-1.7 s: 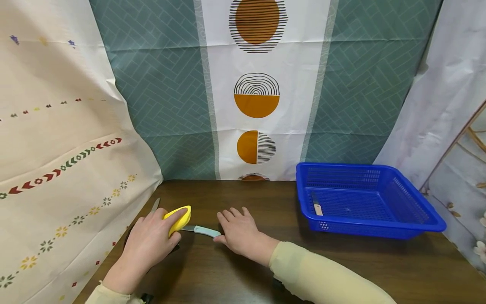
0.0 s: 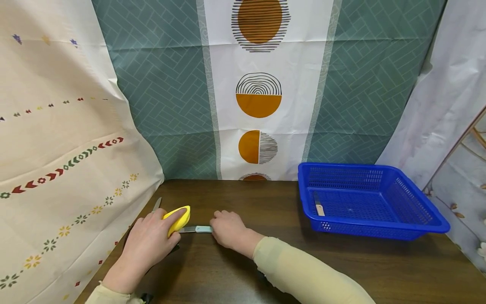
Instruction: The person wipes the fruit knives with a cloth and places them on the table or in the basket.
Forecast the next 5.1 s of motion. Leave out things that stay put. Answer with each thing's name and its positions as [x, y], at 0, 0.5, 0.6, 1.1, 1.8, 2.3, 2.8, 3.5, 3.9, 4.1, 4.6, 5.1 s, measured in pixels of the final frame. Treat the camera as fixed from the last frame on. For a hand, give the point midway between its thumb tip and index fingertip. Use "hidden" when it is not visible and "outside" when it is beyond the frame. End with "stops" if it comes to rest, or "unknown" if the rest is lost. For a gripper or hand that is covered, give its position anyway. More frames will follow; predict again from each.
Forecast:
yellow sponge: [177, 219] [178, 218] [179, 218] [185, 214] [206, 203] [224, 196] [236, 194] [249, 197] [253, 202] [254, 202] [250, 200] [243, 195]
mint-blue handled fruit knife: [198, 229] [204, 228] [206, 227] [224, 219] [249, 203] [263, 198] [271, 196] [272, 195] [273, 199] [273, 199] [273, 196] [274, 194]
left hand: [177, 225] [177, 223] [178, 223] [183, 220] [205, 206] [223, 198] [235, 197] [249, 200] [254, 205] [256, 206] [251, 203] [244, 199]
right hand: [212, 232] [219, 228] [221, 227] [238, 225] [261, 210] [276, 207] [282, 204] [279, 202] [277, 205] [277, 205] [279, 203] [280, 201]

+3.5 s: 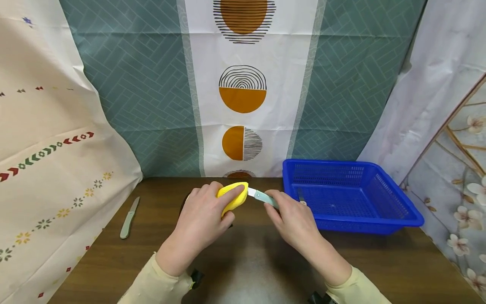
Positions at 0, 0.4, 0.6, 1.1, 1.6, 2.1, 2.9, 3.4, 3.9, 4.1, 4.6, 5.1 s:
yellow sponge: [232, 197] [237, 202] [238, 202] [234, 200] [227, 194] [220, 192] [232, 197] [239, 203] [234, 200] [231, 198] [224, 193] [217, 190]
left hand: [232, 200] [238, 205] [240, 206] [235, 203] [228, 199] [221, 196] [232, 201] [239, 206] [234, 203] [231, 201] [224, 197] [217, 195]

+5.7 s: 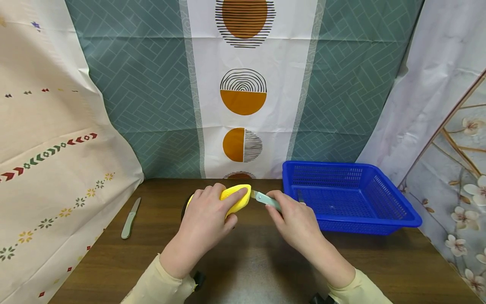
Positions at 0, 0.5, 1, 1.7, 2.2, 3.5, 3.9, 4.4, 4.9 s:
yellow sponge: [235, 198] [240, 203] [233, 198] [223, 192] [218, 190] [220, 189] [225, 192] [237, 200] [244, 206]
left hand: [235, 202] [241, 206] [234, 202] [224, 196] [218, 193] [221, 194] [226, 196] [238, 204] [245, 210]

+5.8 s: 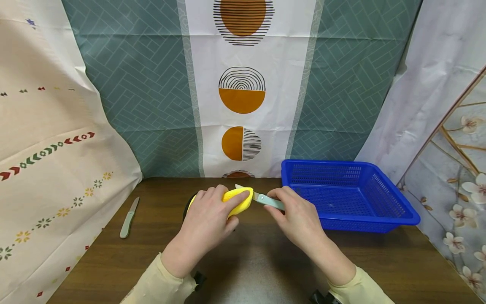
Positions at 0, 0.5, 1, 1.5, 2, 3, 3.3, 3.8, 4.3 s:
yellow sponge: [236, 201] [231, 198] [225, 194] [220, 192] [227, 192] [242, 204] [240, 203] [235, 200] [229, 196]
left hand: [237, 205] [232, 201] [226, 198] [221, 195] [227, 197] [243, 208] [241, 207] [236, 204] [229, 200]

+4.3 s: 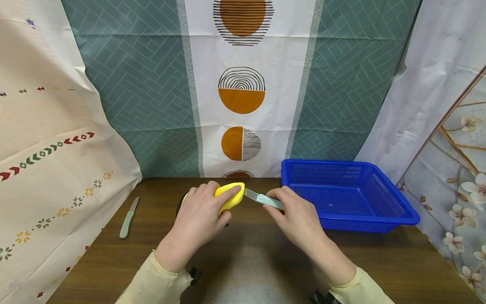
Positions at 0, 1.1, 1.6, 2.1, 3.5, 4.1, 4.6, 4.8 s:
yellow sponge: [229, 196] [226, 193] [240, 202] [237, 202] [221, 191] [220, 191] [228, 199] [229, 201]
mint-blue handled fruit knife: [259, 198] [259, 198] [260, 199] [259, 199] [260, 199] [273, 194] [304, 185] [315, 184]
left hand: [229, 200] [227, 196] [241, 206] [238, 205] [221, 195] [221, 194] [226, 202] [227, 204]
right hand: [264, 205] [263, 205] [264, 205] [263, 205] [264, 206] [278, 199] [308, 192] [319, 191]

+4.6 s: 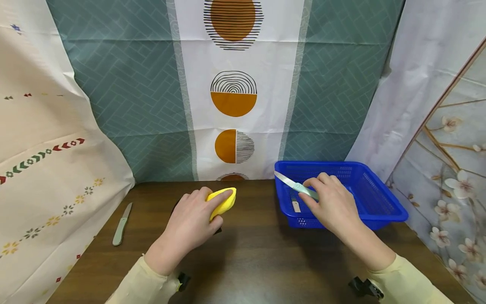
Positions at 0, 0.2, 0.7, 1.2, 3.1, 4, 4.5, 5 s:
yellow sponge: [222, 202] [223, 204] [223, 208] [225, 211] [215, 215] [186, 221] [162, 226] [120, 230]
mint-blue handled fruit knife: [296, 186] [308, 185] [325, 186] [325, 192] hidden hidden [324, 206] [324, 206]
left hand: [220, 204] [222, 206] [224, 211] [224, 214] [215, 218] [186, 224] [162, 229] [122, 231]
right hand: [301, 192] [311, 191] [327, 195] [328, 202] unknown

